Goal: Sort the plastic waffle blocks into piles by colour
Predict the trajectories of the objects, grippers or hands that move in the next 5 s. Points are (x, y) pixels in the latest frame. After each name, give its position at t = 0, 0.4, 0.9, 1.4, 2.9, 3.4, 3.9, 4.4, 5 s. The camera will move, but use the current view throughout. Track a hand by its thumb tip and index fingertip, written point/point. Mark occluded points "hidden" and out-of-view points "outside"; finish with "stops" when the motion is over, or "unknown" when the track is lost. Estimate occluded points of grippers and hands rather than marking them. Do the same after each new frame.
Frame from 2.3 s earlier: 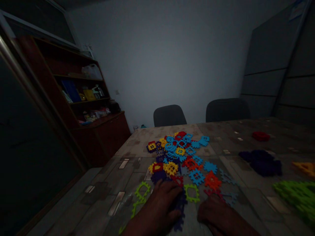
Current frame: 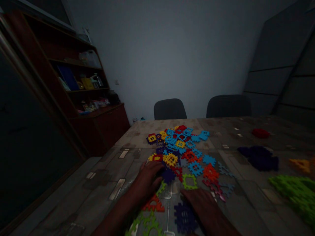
purple square waffle block: hidden (186, 218) (194, 219) (196, 218) (198, 219) (198, 219) (198, 219) (198, 218) (208, 219)
dark purple waffle block: (161, 170) (161, 167) (160, 168) (162, 168) (159, 167) (159, 167) (167, 175) (170, 177) (184, 198)
purple gear-shaped waffle block: (168, 175) (168, 175) (168, 175) (168, 175) (168, 175) (168, 175) (168, 175) (173, 179) (187, 202)
left hand: (159, 179)/(165, 168) (158, 178)/(161, 161) (157, 175)/(160, 161) (159, 173)/(160, 160) (157, 174)/(158, 158) (157, 174)/(158, 158) (166, 181)/(164, 160) (169, 184)/(167, 163) (176, 214)/(184, 180)

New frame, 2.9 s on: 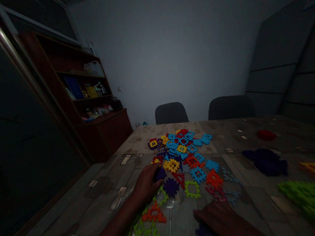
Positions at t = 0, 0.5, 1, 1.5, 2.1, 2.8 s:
purple square waffle block: (203, 230) (203, 230) (203, 230) (203, 229) (215, 230) (218, 234)
dark purple waffle block: (160, 174) (160, 174) (168, 182) (171, 184) (185, 208) (184, 210)
purple gear-shaped waffle block: (171, 187) (171, 187) (171, 187) (174, 187) (188, 213) (189, 213)
left hand: (159, 181)/(159, 164) (159, 180)/(159, 164) (168, 189)/(166, 166) (171, 191)/(168, 168) (180, 224)/(186, 187) (180, 229)/(185, 190)
right hand: outside/(191, 214) outside/(192, 215) (198, 235)/(192, 214) outside/(192, 215) outside/(195, 209) outside/(195, 208)

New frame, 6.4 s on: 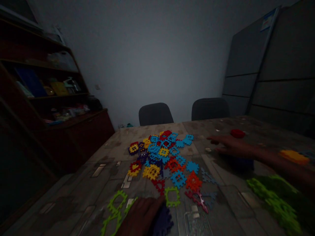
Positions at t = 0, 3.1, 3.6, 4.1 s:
dark purple waffle block: (162, 221) (228, 153) hidden hidden
right hand: (213, 150)/(203, 141) (229, 158)/(228, 146) (226, 164)/(222, 154) (208, 220)/(193, 202)

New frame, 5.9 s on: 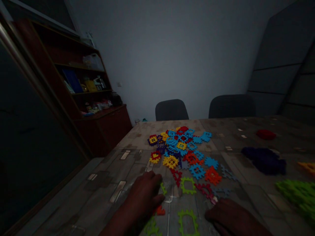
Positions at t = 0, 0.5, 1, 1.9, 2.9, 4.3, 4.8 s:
green square frame block: (141, 199) (141, 199) (141, 199) hidden (146, 192) (159, 188) (184, 222)
orange triangle waffle block: (160, 210) (160, 210) (150, 205) stops
left hand: (159, 198)/(163, 181) (162, 198)/(165, 173) outside/(196, 198) (161, 186)/(165, 170) (140, 188)/(143, 186) (154, 182)/(156, 183) (182, 215)/(181, 209)

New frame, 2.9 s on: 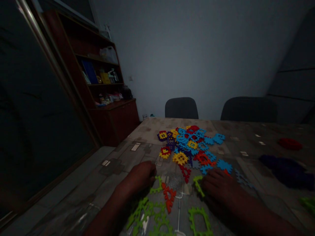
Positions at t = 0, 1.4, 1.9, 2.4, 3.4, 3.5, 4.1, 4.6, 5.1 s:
green square frame block: (156, 184) (170, 182) (200, 220) (206, 220) (216, 220) (216, 219) hidden hidden hidden
left hand: (149, 179)/(153, 179) (164, 176)/(166, 177) (197, 213)/(193, 207) (200, 206)/(197, 201) outside/(195, 196) outside/(193, 194) (176, 195)/(182, 174) (177, 195)/(183, 178) (177, 195)/(182, 184)

